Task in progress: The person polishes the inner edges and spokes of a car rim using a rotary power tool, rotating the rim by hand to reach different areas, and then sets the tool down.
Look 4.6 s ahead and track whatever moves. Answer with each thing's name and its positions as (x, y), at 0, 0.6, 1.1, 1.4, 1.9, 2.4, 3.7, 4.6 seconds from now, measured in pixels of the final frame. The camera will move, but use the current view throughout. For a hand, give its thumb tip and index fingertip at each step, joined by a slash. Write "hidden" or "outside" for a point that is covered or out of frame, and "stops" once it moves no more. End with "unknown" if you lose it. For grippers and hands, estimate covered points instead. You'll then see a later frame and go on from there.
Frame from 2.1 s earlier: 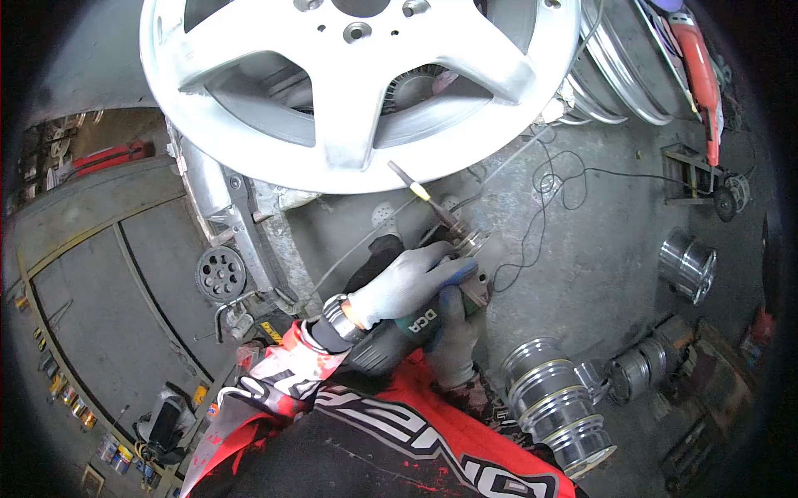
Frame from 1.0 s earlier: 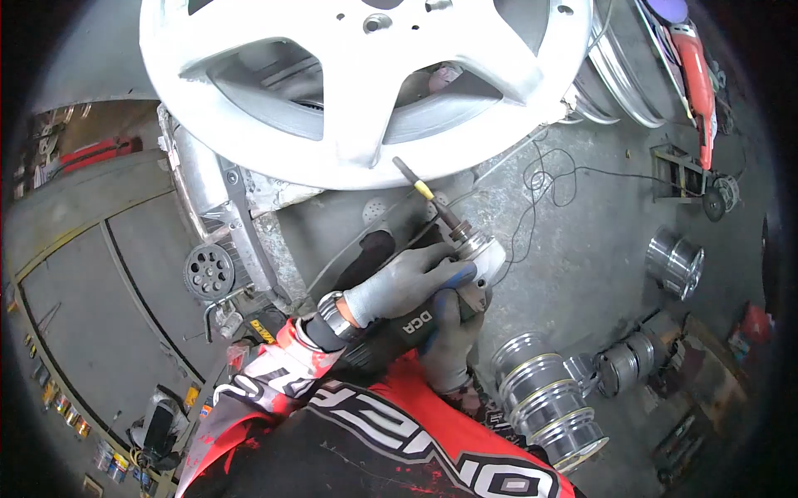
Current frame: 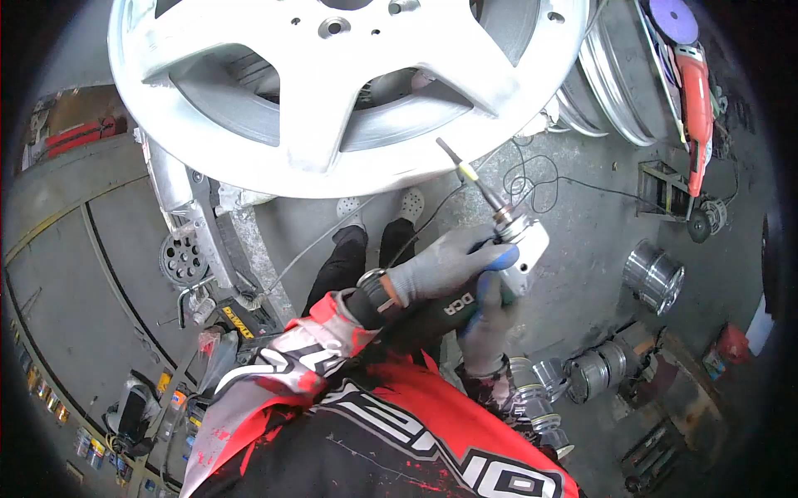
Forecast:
green and black DCA grinder with sanding bit: (491, 276) (521, 263) (521, 259) (534, 254) (527, 254) (454, 280) (475, 281) (482, 280)
left hand: (508, 249)/(515, 241) (536, 235)/(537, 227) (536, 227)/(541, 219) (548, 224)/(559, 218) (542, 224)/(555, 226) (462, 262)/(479, 250) (488, 257)/(503, 249) (494, 250)/(498, 245)
right hand: (488, 273)/(492, 253) (515, 259)/(534, 236) (513, 257)/(532, 230) (529, 250)/(549, 228) (523, 250)/(541, 229) (447, 278)/(481, 254) (465, 278)/(500, 256) (475, 273)/(495, 251)

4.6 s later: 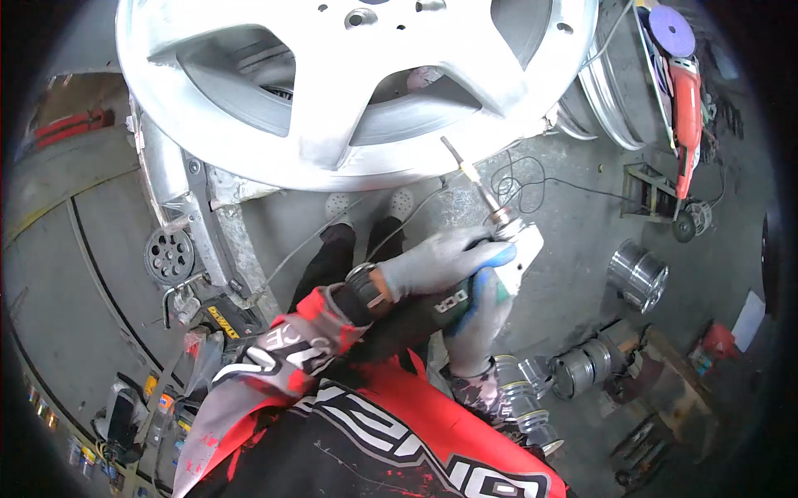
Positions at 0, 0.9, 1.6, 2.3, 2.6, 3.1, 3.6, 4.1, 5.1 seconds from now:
green and black DCA grinder with sanding bit: (486, 275) (417, 291) (430, 288) (501, 261) (447, 279) (493, 261) (494, 261) (521, 256) (496, 307)
left hand: (500, 246)/(500, 242) (429, 270)/(430, 268) (441, 261)/(443, 260) (514, 232)/(526, 229) (457, 252)/(467, 247) (505, 229)/(510, 227) (503, 225)/(508, 221) (530, 228)/(530, 217) (450, 304)/(444, 272)
right hand: (480, 269)/(497, 247) (405, 291)/(425, 264) (418, 286)/(441, 259) (490, 258)/(524, 238) (430, 277)/(470, 255) (481, 256)/(508, 236) (482, 252)/(516, 232) (507, 259)/(539, 224) (517, 334)/(522, 270)

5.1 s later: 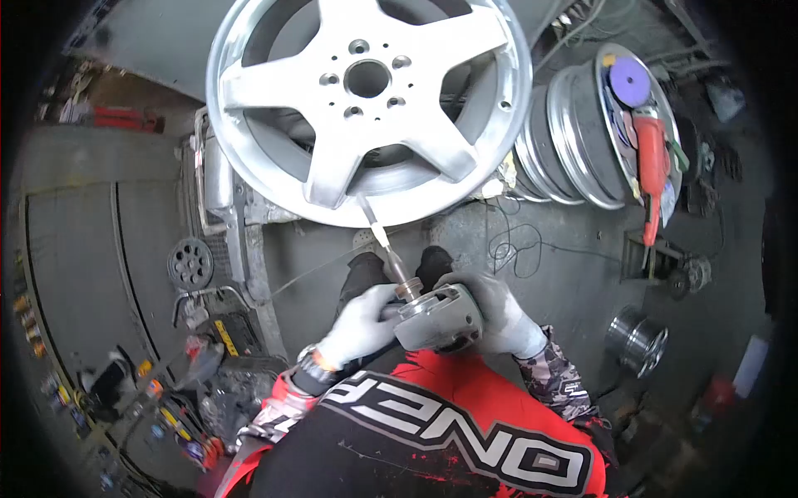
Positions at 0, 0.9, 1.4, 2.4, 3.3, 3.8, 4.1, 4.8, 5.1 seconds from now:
green and black DCA grinder with sanding bit: (434, 317) (506, 261) (500, 265) (487, 268) (491, 260) (492, 258) (499, 254) (465, 269) (482, 266)
left hand: (404, 316)/(403, 293) (505, 262)/(498, 239) (479, 255)/(492, 246) (462, 256)/(479, 245) (470, 250)/(483, 241) (471, 246)/(481, 237) (476, 245)/(483, 236) (480, 281)/(448, 252) (481, 267)/(468, 242)
right hand: (443, 334)/(443, 281) (520, 260)/(506, 228) (515, 263)/(498, 234) (498, 271)/(486, 242) (499, 265)/(487, 234) (499, 267)/(487, 233) (505, 263)/(493, 230) (478, 271)/(464, 242) (493, 267)/(481, 238)

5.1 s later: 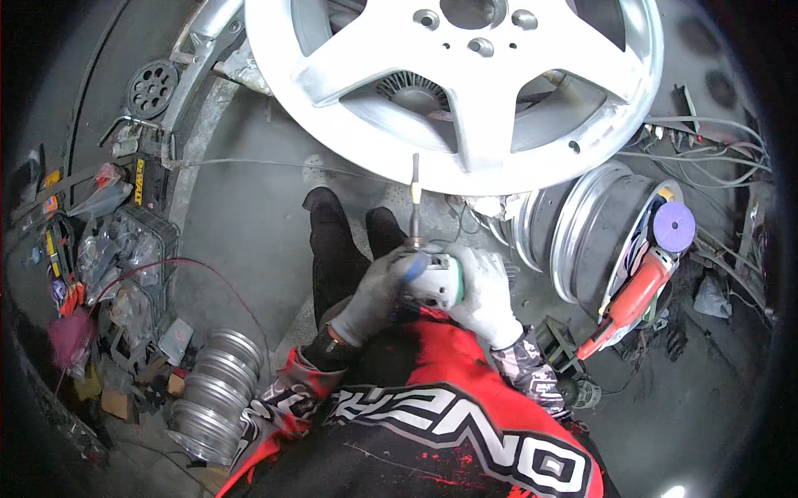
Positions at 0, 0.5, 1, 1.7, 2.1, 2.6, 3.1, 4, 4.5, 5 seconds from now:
green and black DCA grinder with sanding bit: (431, 279) (414, 278) (461, 292) (474, 300) (467, 302) (467, 299) (469, 300) (448, 297) (459, 302) (404, 288)
left hand: (432, 282)/(434, 245) (413, 283)/(418, 252) (450, 272)/(462, 263) (463, 282)/(476, 271) (454, 281)/(471, 273) (450, 278)/(466, 269) (453, 278)/(468, 269) (433, 274)/(448, 267) (437, 279)/(457, 270) (392, 275)/(407, 258)
right hand: (439, 285)/(448, 249) (424, 282)/(432, 246) (463, 296)/(474, 261) (470, 301)/(484, 270) (462, 304)/(479, 273) (454, 310)/(476, 273) (457, 308)/(477, 273) (441, 303)/(460, 269) (451, 304)/(469, 273) (409, 293)/(421, 258)

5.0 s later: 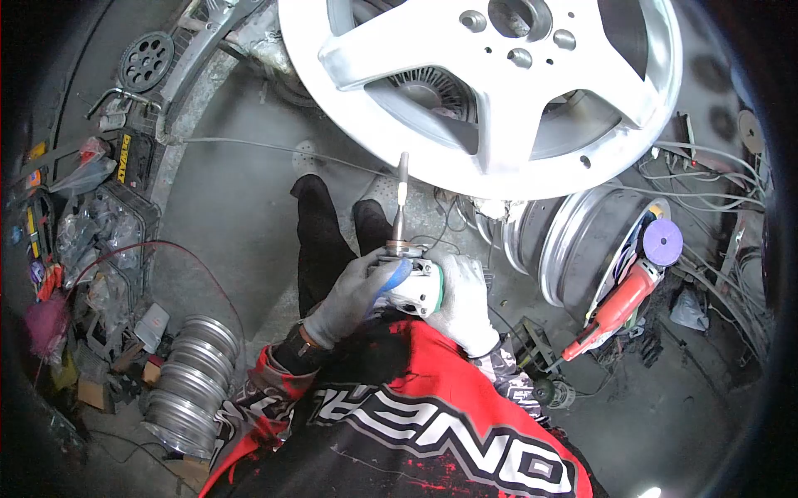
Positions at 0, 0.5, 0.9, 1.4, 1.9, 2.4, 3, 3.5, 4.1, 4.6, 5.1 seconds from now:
green and black DCA grinder with sanding bit: (413, 285) (458, 298) (412, 277) (450, 292) (451, 286) (437, 282) (468, 288) (470, 284) (452, 279) (435, 272) (457, 274)
left hand: (406, 272)/(418, 255) (449, 275)/(465, 269) (407, 266)/(413, 248) (441, 268)/(452, 261) (442, 264)/(453, 258) (429, 258)/(438, 253) (454, 265)/(466, 260) (459, 260)/(469, 254) (442, 253)/(450, 248) (429, 241)/(436, 244) (446, 248)/(454, 243)
right hand: (415, 290)/(430, 256) (450, 301)/(470, 271) (417, 280)/(429, 247) (444, 295)/(462, 264) (446, 292)/(461, 258) (435, 288)/(448, 251) (449, 302)/(473, 260) (451, 296)/(474, 256) (441, 293)/(460, 250) (431, 289)/(445, 242) (439, 291)/(463, 246)

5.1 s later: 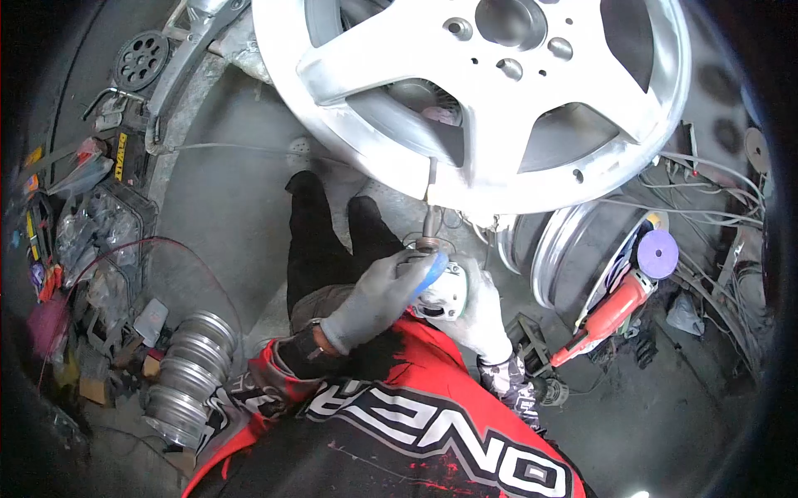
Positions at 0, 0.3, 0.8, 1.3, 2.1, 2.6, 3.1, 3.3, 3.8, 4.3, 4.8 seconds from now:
green and black DCA grinder with sanding bit: (440, 288) (440, 285) (448, 286) (396, 265) (404, 271) (348, 242) (417, 283) (369, 267) (329, 248) (375, 273) (313, 243)
left hand: (427, 265)/(437, 257) (429, 255)/(441, 258) (436, 249)/(449, 252) (377, 237)/(392, 227) (389, 259)/(408, 221) (336, 257)/(344, 185) (395, 260)/(421, 242) (348, 244)/(371, 229) (316, 229)/(341, 216) (366, 218)/(387, 243) (305, 242)/(325, 203)
right hand: (423, 302)/(448, 259) (422, 302)/(449, 256) (426, 304)/(455, 260) (390, 287)/(410, 236) (394, 294)/(420, 246) (355, 266)/(373, 216) (406, 298)/(436, 260) (369, 283)/(396, 244) (329, 271)/(358, 229) (370, 292)/(403, 254) (315, 267)/(348, 231)

